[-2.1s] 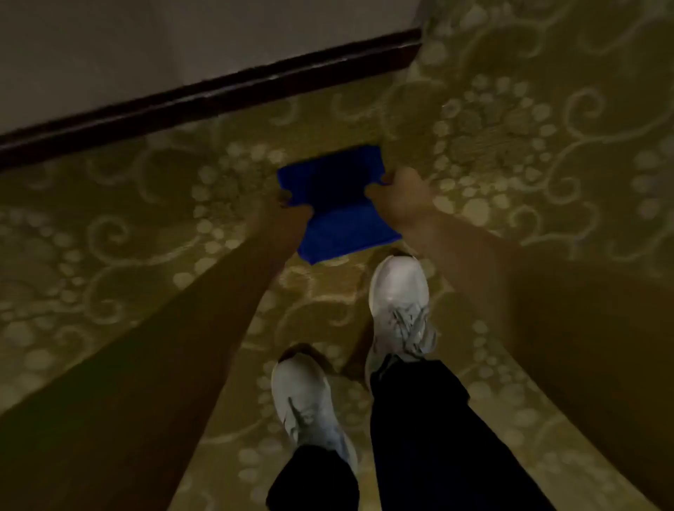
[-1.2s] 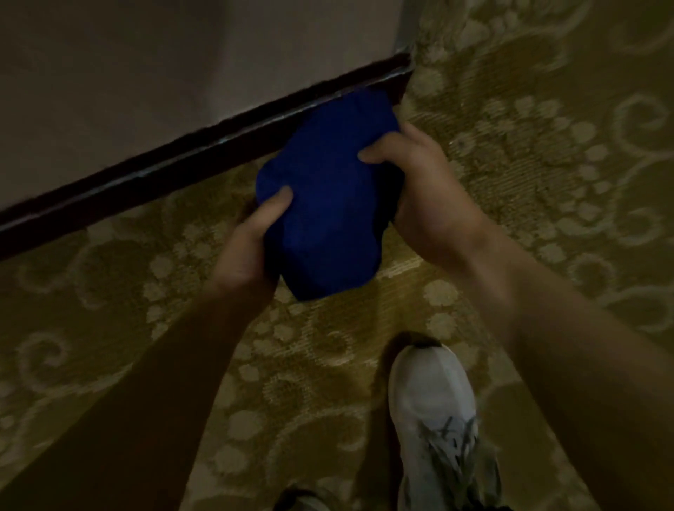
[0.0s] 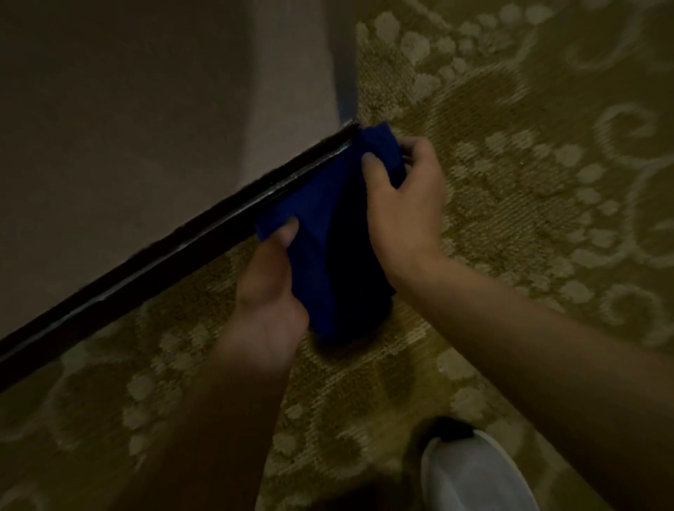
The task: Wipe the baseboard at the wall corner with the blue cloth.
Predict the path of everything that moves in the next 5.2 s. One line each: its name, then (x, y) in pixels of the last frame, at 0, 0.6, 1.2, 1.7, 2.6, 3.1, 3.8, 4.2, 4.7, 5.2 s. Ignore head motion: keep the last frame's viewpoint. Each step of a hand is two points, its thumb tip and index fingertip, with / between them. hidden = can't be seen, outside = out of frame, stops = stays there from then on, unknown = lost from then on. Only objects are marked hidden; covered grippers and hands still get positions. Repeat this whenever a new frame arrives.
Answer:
blue cloth: (331, 237) (324, 250) (309, 259) (297, 257) (311, 251) (302, 263) (254, 280) (266, 272) (252, 286) (251, 289)
left hand: (305, 219)/(324, 219) (286, 220)/(291, 236) (280, 249)/(288, 241) (250, 263)/(271, 251) (265, 269)/(275, 254) (259, 264)/(265, 255) (185, 280)/(201, 266) (207, 278)/(214, 269) (206, 286)/(212, 283) (205, 288)/(206, 286)
right hand: (372, 148)/(379, 143) (358, 146)/(367, 140) (314, 162)/(321, 151) (311, 172)/(322, 154) (339, 181)/(347, 168) (320, 189)/(331, 175) (276, 220)/(285, 207) (293, 194)/(307, 170) (279, 200)/(286, 186) (271, 200)/(282, 185)

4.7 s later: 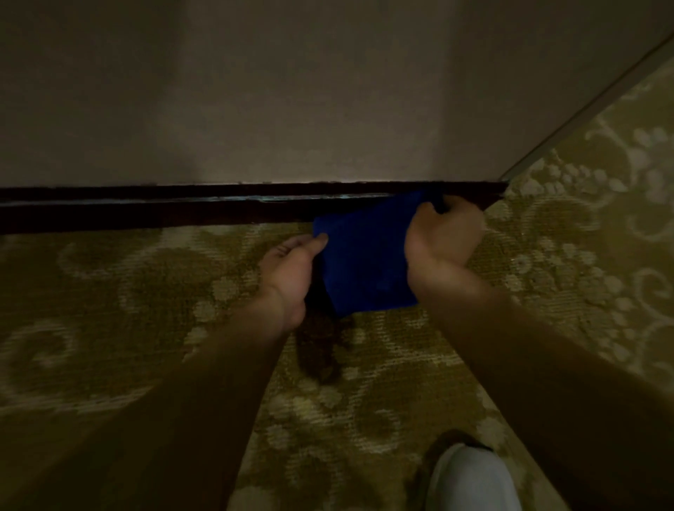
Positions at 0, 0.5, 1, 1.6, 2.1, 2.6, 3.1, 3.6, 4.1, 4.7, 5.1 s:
blue cloth: (366, 255) (368, 256) (362, 256) (333, 259) (278, 302) (299, 261) (289, 260) (296, 259) (294, 255) (263, 256) (254, 259)
left hand: (328, 236)/(330, 237) (327, 238)/(331, 236) (326, 237)/(326, 234) (319, 236)/(322, 237) (211, 250)/(218, 255) (249, 241)/(256, 237) (248, 242)/(253, 235) (251, 243)/(255, 236) (247, 241)/(254, 237) stops
right hand: (439, 203)/(438, 198) (437, 200)/(439, 195) (424, 200)/(427, 192) (348, 201)/(352, 194) (329, 257)/(350, 249) (361, 207)/(373, 199) (351, 199)/(363, 190) (368, 200)/(380, 192) (364, 195)/(372, 193) (284, 199)/(288, 191) (282, 200)/(284, 192)

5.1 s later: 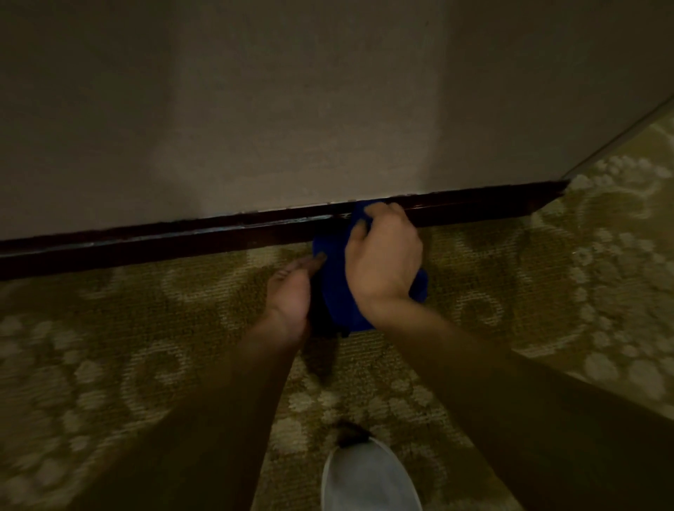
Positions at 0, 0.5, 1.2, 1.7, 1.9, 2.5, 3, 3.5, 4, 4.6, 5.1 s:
blue cloth: (339, 272) (324, 272) (353, 256) (366, 260) (366, 258) (391, 246) (396, 249) (212, 321) (179, 299) (190, 294) (152, 304)
left hand: (325, 259)/(329, 256) (274, 256)/(276, 253) (338, 214)/(326, 207) (353, 213)/(344, 206) (354, 210)/(346, 206) (406, 209)/(402, 208) (384, 209)/(379, 195) (130, 299)/(131, 292) (124, 277)/(124, 272) (147, 277)/(150, 273) (79, 291)/(97, 280)
right hand: (370, 215)/(367, 208) (378, 220)/(381, 216) (359, 241)/(365, 252) (387, 255)/(390, 248) (387, 249)/(390, 244) (415, 263)/(410, 258) (416, 258)/(412, 254) (279, 258)/(280, 270) (220, 245)/(239, 238) (201, 232)/(228, 215) (191, 253)/(207, 247)

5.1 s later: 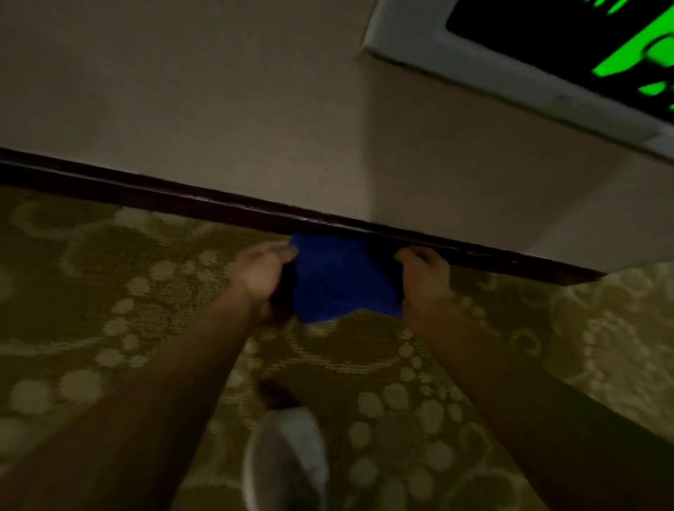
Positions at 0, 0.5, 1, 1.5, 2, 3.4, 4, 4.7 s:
blue cloth: (345, 277) (282, 261) (287, 268) (322, 269) (311, 265) (297, 262) (277, 256) (279, 259)
left hand: (294, 251)/(298, 246) (238, 234)/(244, 229) (245, 231)/(247, 232) (276, 237)/(279, 238) (274, 240)/(275, 239) (271, 234)/(276, 240) (244, 226)/(254, 234) (264, 240)/(268, 241)
right hand: (395, 252)/(395, 249) (324, 252)/(338, 252) (333, 257)/(340, 259) (375, 241)/(378, 238) (380, 236)/(386, 234) (343, 223)/(355, 219) (295, 217)/(304, 206) (325, 219)/(334, 218)

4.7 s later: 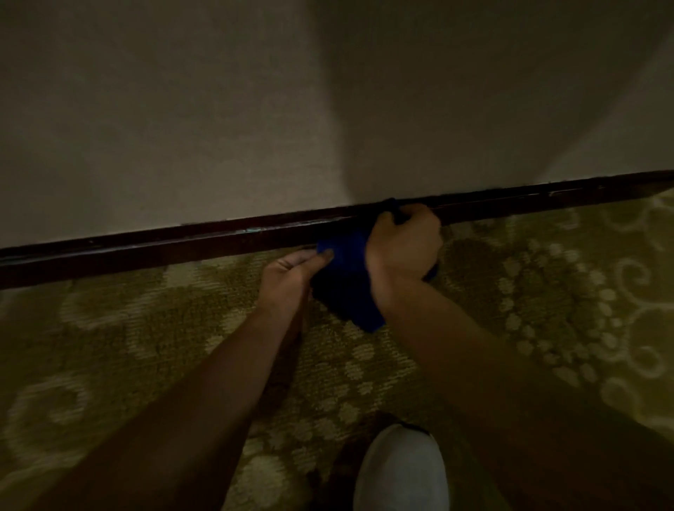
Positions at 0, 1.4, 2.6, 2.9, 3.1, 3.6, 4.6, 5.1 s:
blue cloth: (354, 269) (312, 278) (199, 290) (271, 270) (265, 278) (279, 273) (362, 260) (296, 275)
left hand: (331, 253)/(335, 254) (292, 270)/(297, 268) (128, 264)/(125, 250) (249, 244)/(234, 224) (223, 255)/(204, 238) (247, 246)/(230, 229) (338, 231)/(331, 215) (250, 250)/(246, 248)
right hand: (395, 209)/(399, 205) (338, 222)/(343, 213) (258, 264)/(263, 260) (300, 279)/(298, 271) (302, 278)/(304, 272) (308, 274)/(306, 268) (385, 271)/(385, 262) (327, 240)/(328, 237)

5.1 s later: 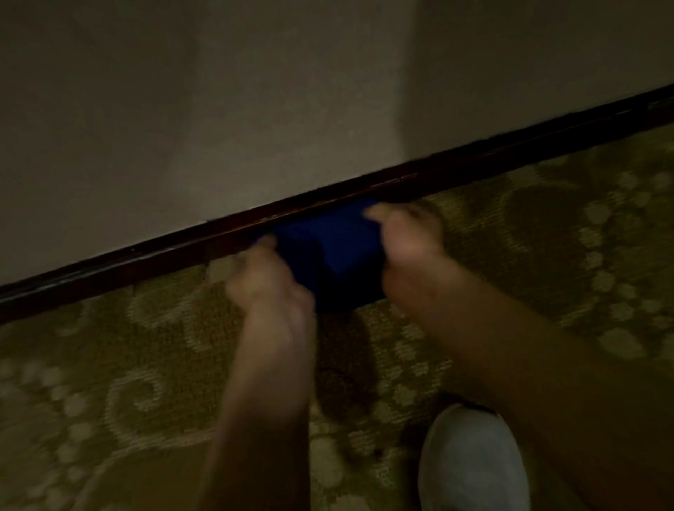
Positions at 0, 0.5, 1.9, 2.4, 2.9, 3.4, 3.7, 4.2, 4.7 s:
blue cloth: (332, 256) (339, 249) (178, 327) (93, 355) (133, 355) (121, 351) (119, 355) (129, 350) (69, 403)
left hand: (280, 237)/(279, 234) (297, 226)/(298, 224) (137, 328)/(158, 306) (23, 369)/(34, 340) (67, 367)/(88, 356) (66, 356)/(97, 341) (62, 361)/(84, 347) (63, 358)/(75, 348) outside/(36, 358)
right hand: (358, 215)/(360, 210) (377, 207)/(391, 191) (159, 262)/(156, 245) (131, 307)/(134, 292) (146, 320)/(180, 290) (145, 319)/(177, 290) (141, 319)/(179, 281) (144, 318)/(177, 293) (88, 367)/(77, 367)

